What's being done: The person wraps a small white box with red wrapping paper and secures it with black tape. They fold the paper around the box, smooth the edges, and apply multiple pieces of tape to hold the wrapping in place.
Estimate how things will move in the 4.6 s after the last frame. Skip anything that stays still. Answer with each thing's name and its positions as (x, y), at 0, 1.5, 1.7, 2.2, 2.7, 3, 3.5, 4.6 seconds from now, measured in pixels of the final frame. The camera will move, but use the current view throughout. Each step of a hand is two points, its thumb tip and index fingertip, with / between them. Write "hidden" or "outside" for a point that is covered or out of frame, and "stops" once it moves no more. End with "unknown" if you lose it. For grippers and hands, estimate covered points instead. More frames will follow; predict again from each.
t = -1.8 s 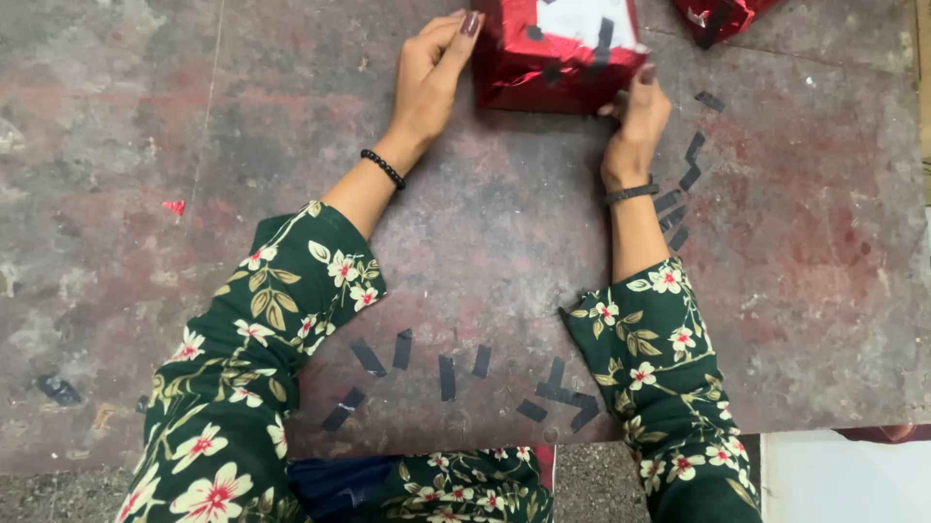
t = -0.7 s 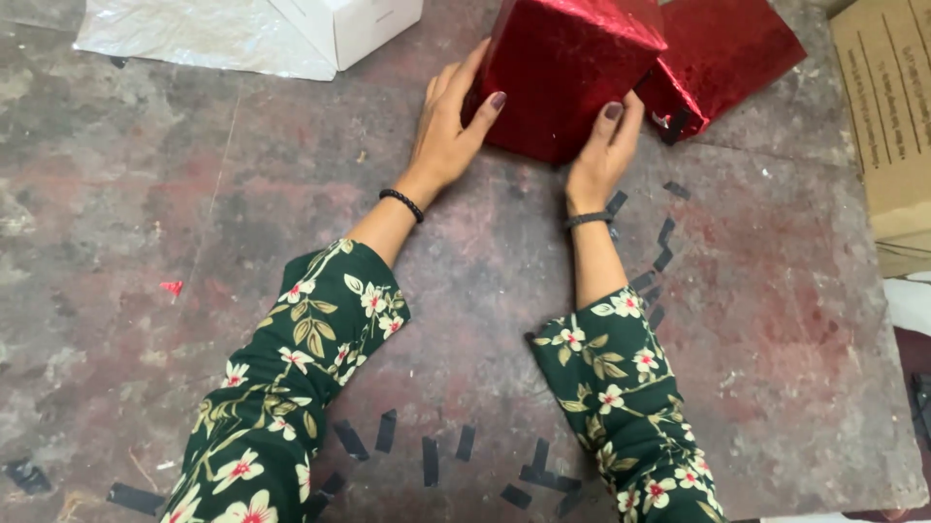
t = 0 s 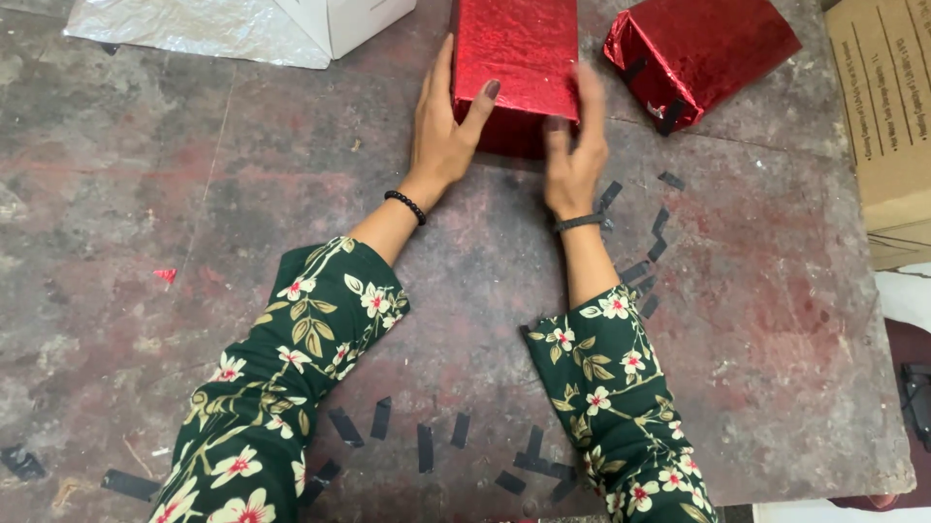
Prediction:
red foil-wrapped box: (515, 73) (481, 73) (468, 64) (451, 54) (458, 58) (460, 53) (446, 52) (460, 60)
red foil-wrapped box: (703, 55) (626, 62) (600, 67) (616, 66) (634, 62) (645, 63) (650, 59) (608, 53)
left hand: (492, 91)/(446, 38) (470, 83)/(429, 34) (480, 75)/(407, 17) (484, 91)/(400, 19) (490, 95)/(410, 20) (487, 83)/(400, 23) (451, 67)/(365, 20) (455, 90)/(371, 26)
right hand: (555, 119)/(579, 72) (621, 126)/(650, 87) (606, 127)/(634, 88) (639, 125)/(696, 89) (571, 104)/(625, 69) (617, 118)/(656, 80) (629, 123)/(692, 86) (646, 102)/(659, 87)

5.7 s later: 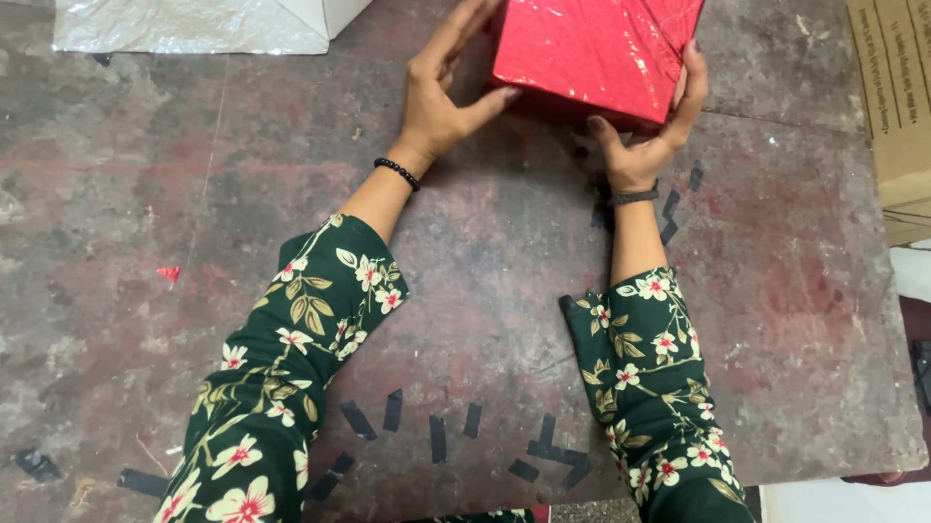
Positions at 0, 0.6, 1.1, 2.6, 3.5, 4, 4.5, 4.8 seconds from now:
red foil-wrapped box: (594, 58) (591, 39) (607, 11) outside outside stops
small white cardboard box: (329, 13) (329, 13) (329, 13) (329, 13) (329, 13) (329, 13) (329, 13) (353, 17)
left hand: (510, 93)/outside (512, 48)/(485, 54) (522, 86)/(532, 4) outside (501, 64)/outside (494, 101)/(506, 61) (388, 53)/outside (376, 35)/outside
right hand: (588, 120)/(692, 50) (601, 84)/(651, 97) (613, 90)/(630, 48) (595, 15)/outside (532, 54)/(554, 6) (499, 104)/(508, 67) (497, 181)/(502, 145) (500, 184)/(506, 149)

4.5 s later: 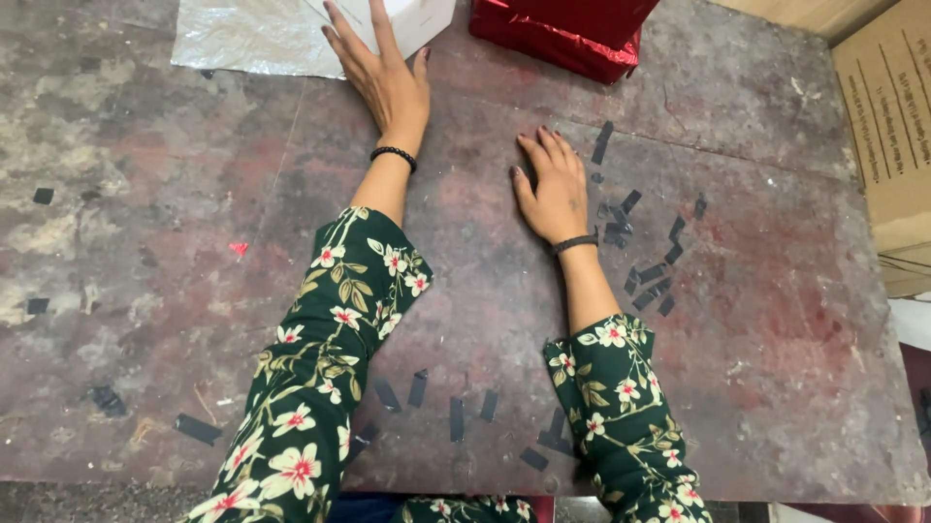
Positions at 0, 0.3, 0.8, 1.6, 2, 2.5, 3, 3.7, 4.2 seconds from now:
small white cardboard box: (396, 23) (390, 10) (452, 68) (510, 120) (524, 122) (552, 109) (560, 95) (597, 78) (627, 93)
red and silver wrapping paper sheet: (259, 36) (259, 36) (259, 36) (360, 111) (371, 123) (388, 121) (401, 115) (417, 100) (479, 143)
left hand: (421, 48)/outside (412, 32)/outside (449, 127)/(421, 82) (445, 153)/(423, 115) (454, 164)/(448, 114) (481, 178)/(471, 149) (488, 181)/(483, 148) (492, 189)/(491, 157) (555, 266)/(551, 221)
right hand: (516, 174)/(523, 139) (518, 177)/(526, 143) (526, 172)/(572, 124) (513, 175)/(578, 113) (536, 166)/(577, 127) (547, 155)/(594, 134) (561, 138)/(609, 108) (583, 129)/(637, 106) (615, 147)/(673, 131)

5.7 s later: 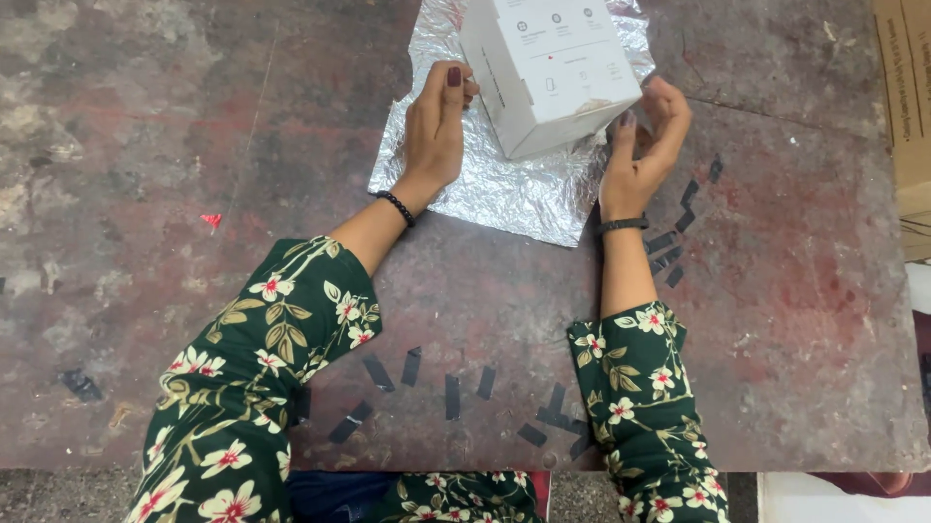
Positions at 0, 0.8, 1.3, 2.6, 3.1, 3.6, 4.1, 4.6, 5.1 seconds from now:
small white cardboard box: (550, 70) (562, 65) (547, 71) (545, 75) (543, 77) (577, 55) (566, 58) stops
red and silver wrapping paper sheet: (502, 138) (502, 138) (502, 138) (502, 138) (516, 147) (567, 111) (553, 103) (545, 119) (537, 120)
left hand: (455, 74)/(471, 77) (478, 99)/(456, 39) (461, 107)/(463, 70) (451, 98)/(448, 72) (471, 54)/(461, 33) (530, 81)/(527, 21) (515, 61)/(506, 39) (509, 69)/(498, 57) (667, 16)/outside
right hand: (619, 118)/(656, 81) (602, 129)/(641, 67) (583, 124)/(622, 76) (574, 170)/(589, 167) (578, 193)/(576, 181) (645, 94)/(649, 85) (598, 118)/(621, 80) (609, 107)/(626, 101) (612, 99)/(626, 90)

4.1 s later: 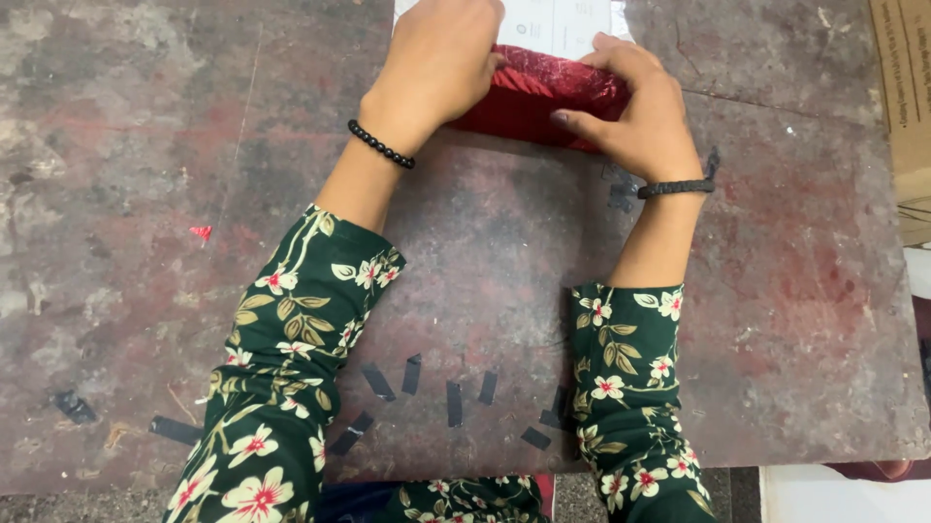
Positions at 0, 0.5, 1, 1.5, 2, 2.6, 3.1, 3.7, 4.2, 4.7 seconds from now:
red and silver wrapping paper sheet: (531, 96) (524, 112) (517, 113) (506, 105) (507, 114) (509, 107) (507, 109) (506, 108) (507, 109) (511, 115)
strip of black tape: hidden hidden hidden hidden hidden (647, 151) (646, 151) (648, 149) (656, 88) (580, 73)
left hand: (492, 55)/(482, 35) (486, 63)/(475, 52) (636, 6)/outside (569, 117)/(579, 14) (569, 119)/(577, 24) (562, 96)/(573, 26) (560, 95)/(570, 22) (563, 91)/(568, 21) (565, 89)/(574, 21) (558, 88)/(589, 32)
right hand: (575, 109)/(595, 70) (586, 98)/(602, 91) (588, 89)/(601, 80) (632, 48)/(622, 45) (584, 80)/(591, 53) (701, 134)/(698, 129) (658, 148)/(667, 139) (662, 146)/(673, 137) (679, 86)/(687, 81) (585, 69)/(602, 37)

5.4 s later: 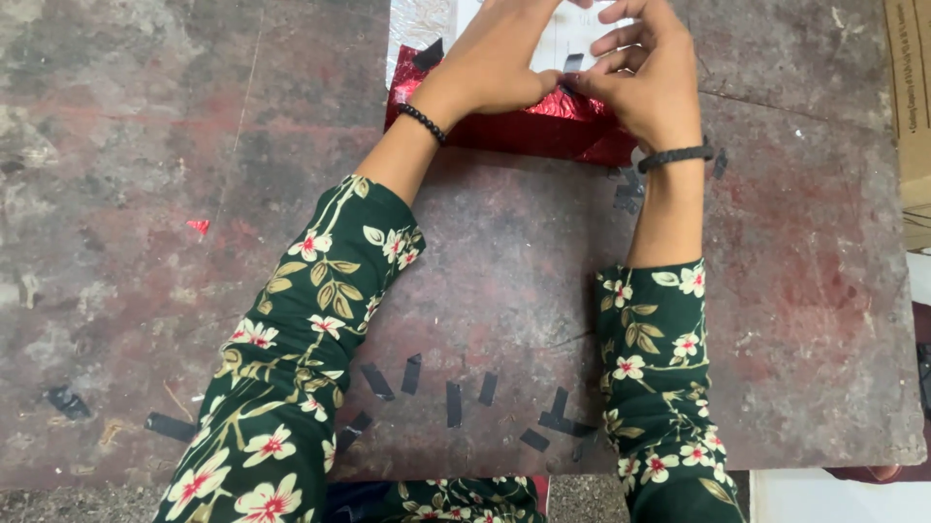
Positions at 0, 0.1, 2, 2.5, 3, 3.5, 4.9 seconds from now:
small white cardboard box: (531, 55) (532, 58) (518, 114) (546, 114) (571, 97) (587, 91) (628, 86)
red and silver wrapping paper sheet: (516, 119) (517, 127) (496, 161) (504, 175) (524, 167) (525, 149) (598, 129)
strip of black tape: (572, 68) (567, 78) (569, 90) (569, 62) (577, 39) (581, 28) hidden
left hand: (554, 72)/(577, 7) (551, 83)/(565, 68) (512, 59)/(476, 73) (522, 74)/(499, 24) (487, 66)/(482, 58) (464, 56)/(455, 29) (574, 81)/(575, 68)
right hand: (575, 81)/(604, 23) (576, 81)/(597, 23) (584, 151)/(585, 145) (672, 125)/(654, 90) (576, 151)/(596, 106) (540, 221)/(545, 191) (654, 119)/(660, 112)

